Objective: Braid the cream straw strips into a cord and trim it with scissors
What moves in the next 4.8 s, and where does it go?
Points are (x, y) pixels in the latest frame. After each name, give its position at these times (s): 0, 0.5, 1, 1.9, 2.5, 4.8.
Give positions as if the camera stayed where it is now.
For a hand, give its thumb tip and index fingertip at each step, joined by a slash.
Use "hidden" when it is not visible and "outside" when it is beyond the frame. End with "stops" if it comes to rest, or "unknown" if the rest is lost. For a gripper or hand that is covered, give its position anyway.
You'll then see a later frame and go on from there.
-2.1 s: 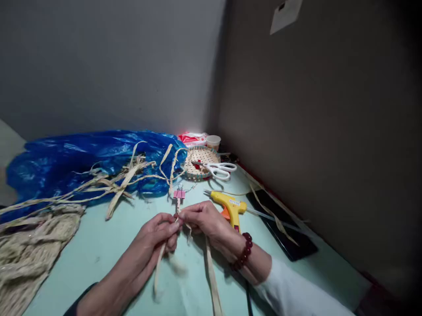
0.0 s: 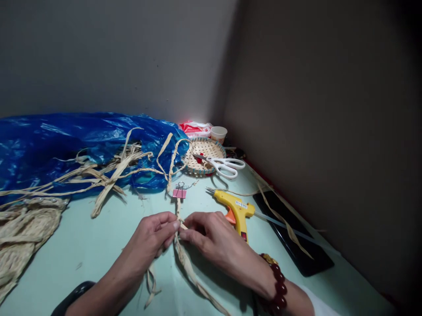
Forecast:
single cream straw strip: (286, 224) (286, 224) (286, 224) (286, 224) (286, 224) (271, 196)
right hand: (187, 226)/(186, 233) (193, 225)/(188, 237) (181, 224)/(184, 236) (186, 225)/(185, 232) (186, 221)/(189, 226) (276, 201)/(274, 208)

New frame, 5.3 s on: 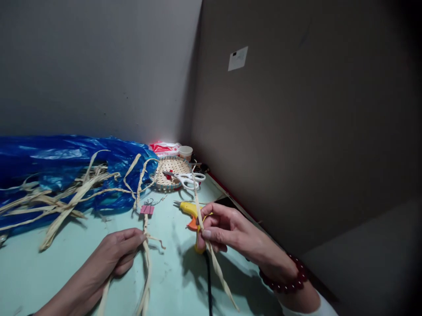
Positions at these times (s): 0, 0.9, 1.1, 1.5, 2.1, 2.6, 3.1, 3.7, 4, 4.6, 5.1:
single cream straw strip: (207, 241) (155, 231) (156, 233) (158, 234) (168, 215) (150, 232) (149, 235) (147, 239) (192, 265) hidden hidden
left hand: (150, 230)/(144, 246) (147, 231)/(146, 240) (147, 230)/(147, 244) (150, 231)/(148, 240) (148, 231)/(146, 244) (148, 230)/(147, 243) (150, 232)/(148, 239) (151, 238)/(145, 247) (148, 235)/(145, 245) (145, 234)/(142, 242) (141, 240)/(142, 248)
right hand: (202, 230)/(202, 227) (156, 229)/(160, 246) (160, 238)/(164, 248) (168, 249)/(169, 253) (181, 225)/(179, 232) (156, 235)/(158, 252) (157, 238)/(160, 256) (153, 242)/(149, 259) (150, 262)/(140, 261) (132, 247)/(137, 252) (141, 238)/(142, 260)

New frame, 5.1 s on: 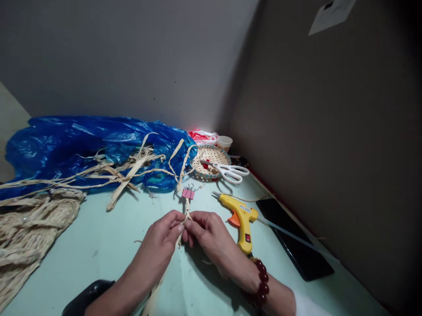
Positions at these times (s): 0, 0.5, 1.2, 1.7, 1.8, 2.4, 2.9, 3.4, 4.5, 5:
left hand: (188, 222)/(188, 230) (185, 224)/(187, 222) (182, 236)/(187, 242) (182, 255)/(192, 236) (181, 264)/(194, 238) (198, 220)/(189, 231) (195, 227)/(184, 238) (188, 226)/(180, 242) (186, 235)/(183, 249) (183, 244)/(186, 258)
right hand: (186, 220)/(188, 242) (185, 221)/(185, 239) (190, 224)/(191, 241) (188, 225)/(191, 242) (187, 223)/(184, 239) (191, 225)/(190, 240) (198, 234)/(192, 224) (191, 254)/(184, 254) (186, 230)/(189, 243) (187, 233)/(188, 244)

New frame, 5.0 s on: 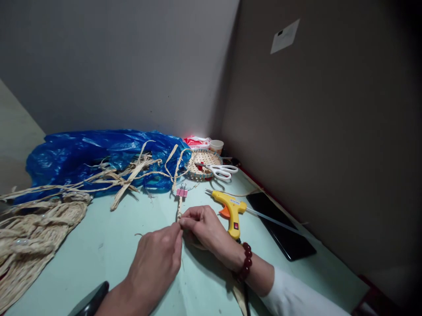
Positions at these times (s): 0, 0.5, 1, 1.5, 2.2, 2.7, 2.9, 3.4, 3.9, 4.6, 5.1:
left hand: (178, 233)/(181, 246) (186, 220)/(181, 223) (183, 219)/(180, 229) (183, 219)/(175, 236) (183, 222)/(178, 237) (184, 226)/(173, 238) (183, 226)/(175, 239) (181, 225)/(179, 243) (183, 241)/(184, 253) (185, 227)/(177, 237) (183, 225)/(177, 236)
right hand: (181, 223)/(182, 232) (181, 220)/(181, 230) (184, 224)/(179, 239) (187, 238)/(184, 241) (175, 227)/(177, 229) (182, 224)/(181, 233) (185, 222)/(186, 233) (183, 224)/(183, 234) (183, 223)/(186, 225) (188, 226)/(192, 235) (183, 241)/(181, 245)

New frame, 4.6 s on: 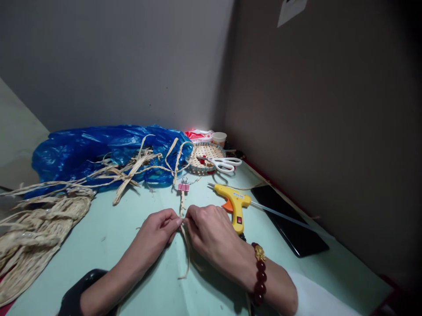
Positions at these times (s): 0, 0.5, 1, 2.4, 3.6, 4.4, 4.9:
left hand: (185, 221)/(177, 231) (183, 219)/(177, 230) (181, 223)/(178, 233) (181, 228)/(181, 242) (182, 218)/(178, 230) (182, 222)/(177, 235) (181, 221)/(181, 233)
right hand: (188, 220)/(192, 229) (183, 235)/(182, 239) (177, 220)/(185, 228) (183, 223)/(187, 237) (183, 227)/(179, 245) (183, 249)/(175, 240) (175, 220)/(181, 225)

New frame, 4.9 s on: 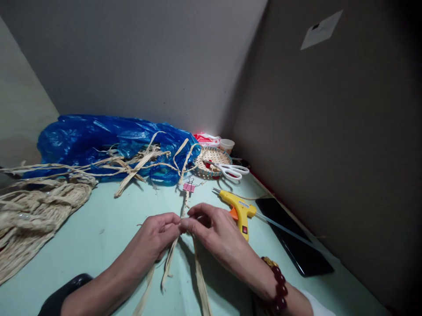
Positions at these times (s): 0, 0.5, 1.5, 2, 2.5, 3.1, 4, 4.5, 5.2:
left hand: (188, 222)/(186, 236) (179, 226)/(180, 245) (183, 222)/(182, 231) (190, 227)/(181, 242) (187, 227)/(180, 246) (190, 229)/(185, 242) (182, 233)/(175, 256) (182, 248)/(180, 265) unknown
right hand: (183, 220)/(186, 227) (186, 227)/(187, 244) (185, 227)/(178, 242) (190, 230)/(189, 247) (189, 251)/(182, 256) (184, 231)/(180, 239) (186, 231)/(190, 251) (181, 226)/(180, 244) (194, 237)/(189, 248)

